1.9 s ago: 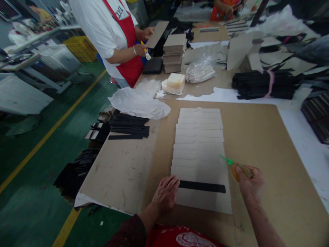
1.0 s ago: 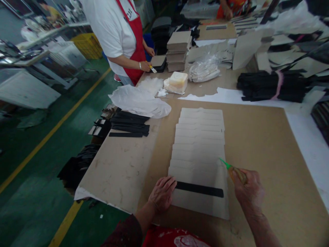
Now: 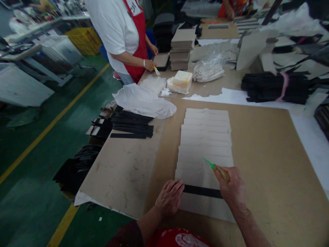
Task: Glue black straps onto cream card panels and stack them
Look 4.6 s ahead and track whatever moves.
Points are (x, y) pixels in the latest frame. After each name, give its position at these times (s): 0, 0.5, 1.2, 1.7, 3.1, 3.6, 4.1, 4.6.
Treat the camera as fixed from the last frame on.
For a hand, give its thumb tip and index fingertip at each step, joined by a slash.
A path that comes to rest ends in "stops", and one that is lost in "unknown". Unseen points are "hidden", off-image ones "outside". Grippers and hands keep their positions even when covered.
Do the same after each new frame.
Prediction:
glue bottle with green nozzle: (221, 174) (208, 171) (190, 167) (203, 168) (196, 158) (199, 158) (204, 158) (204, 158)
left hand: (178, 198)/(185, 186) (172, 172)/(176, 164) (178, 172)/(180, 161) stops
right hand: (217, 170)/(218, 169) (205, 169)/(208, 168) (187, 164)/(189, 164) (200, 167)/(202, 166) (193, 155)/(195, 155) (195, 155)/(197, 156) (201, 156)/(203, 156) (203, 156)/(204, 157)

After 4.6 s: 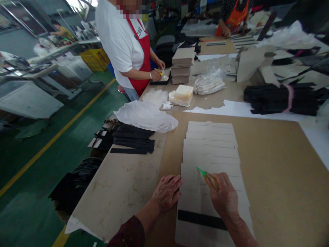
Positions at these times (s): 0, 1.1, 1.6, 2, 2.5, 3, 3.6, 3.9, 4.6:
glue bottle with green nozzle: (211, 180) (232, 182) (243, 183) (257, 185) (237, 183) (228, 183) (202, 180) (205, 180) (201, 168)
right hand: (209, 178)/(210, 178) (230, 179)/(231, 180) (238, 178)/(239, 179) (253, 179)/(255, 181) (233, 179)/(235, 180) (224, 179)/(226, 180) (200, 177)/(201, 177) (201, 177)/(204, 177) (199, 165)/(201, 166)

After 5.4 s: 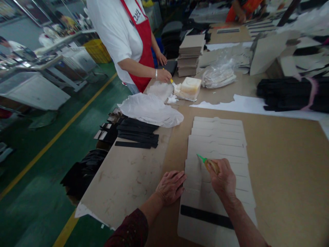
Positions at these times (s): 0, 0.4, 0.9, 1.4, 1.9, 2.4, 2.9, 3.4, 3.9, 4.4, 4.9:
glue bottle with green nozzle: (212, 167) (219, 167) (226, 169) (230, 170) (235, 171) (241, 172) (237, 172) (262, 175) (249, 174) (242, 171) (216, 166)
left hand: (183, 189)/(187, 176) (183, 189)/(187, 177) (183, 188)/(187, 176) (182, 188)/(187, 175) (179, 176)/(182, 164) (183, 165)/(188, 159) stops
right hand: (208, 163)/(210, 163) (214, 163)/(216, 164) (223, 165)/(225, 166) (228, 166)/(229, 167) (233, 167)/(234, 169) (239, 168)/(240, 171) (236, 168)/(236, 170) (260, 170)/(261, 172) (247, 170)/(248, 171) (239, 168)/(240, 168) (214, 163)/(215, 164)

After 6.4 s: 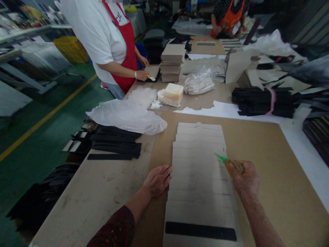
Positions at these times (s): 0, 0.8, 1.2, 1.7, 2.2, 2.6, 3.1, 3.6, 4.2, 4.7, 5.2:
glue bottle with green nozzle: (233, 167) (209, 164) (193, 161) (196, 161) (225, 165) (237, 167) (215, 164) (191, 162) (189, 161) (188, 152) (187, 153)
right hand: (231, 162)/(234, 165) (205, 160)/(209, 162) (190, 158)/(193, 160) (193, 158)/(196, 159) (223, 160)/(226, 163) (235, 162)/(238, 165) (213, 161)/(216, 162) (188, 159)/(190, 161) (187, 159)/(189, 160) (186, 150)/(188, 151) (185, 149)/(186, 152)

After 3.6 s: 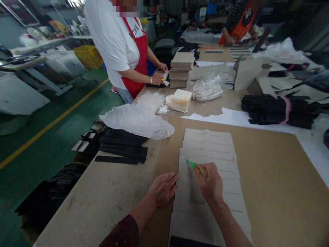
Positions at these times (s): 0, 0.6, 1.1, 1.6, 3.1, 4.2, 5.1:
glue bottle with green nozzle: (199, 171) (197, 170) (196, 160) (195, 161) (213, 162) (228, 163) (241, 166)
right hand: (196, 168)/(198, 169) (196, 167)/(197, 168) (194, 157)/(196, 159) (193, 157)/(194, 160) (210, 158)/(212, 161) (227, 159)/(228, 161) (239, 161)/(242, 164)

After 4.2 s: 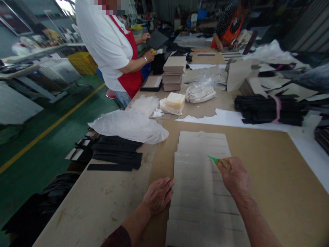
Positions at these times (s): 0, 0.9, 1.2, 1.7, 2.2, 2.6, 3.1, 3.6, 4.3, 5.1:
glue bottle with green nozzle: (223, 165) (236, 167) (223, 166) (219, 165) (211, 165) (202, 160) (194, 153) (193, 152) (198, 151) (211, 153)
left hand: (171, 192)/(175, 181) (171, 191)/(174, 181) (171, 191)/(175, 181) (170, 191)/(173, 178) (171, 173)/(175, 165) (171, 169)/(174, 161) (174, 155)/(177, 148) stops
right hand: (221, 161)/(223, 163) (234, 162)/(236, 165) (220, 162)/(223, 164) (216, 162)/(218, 164) (208, 162)/(211, 163) (201, 157)/(203, 159) (191, 150)/(194, 152) (191, 149)/(193, 151) (196, 148)/(198, 151) (208, 148)/(211, 152)

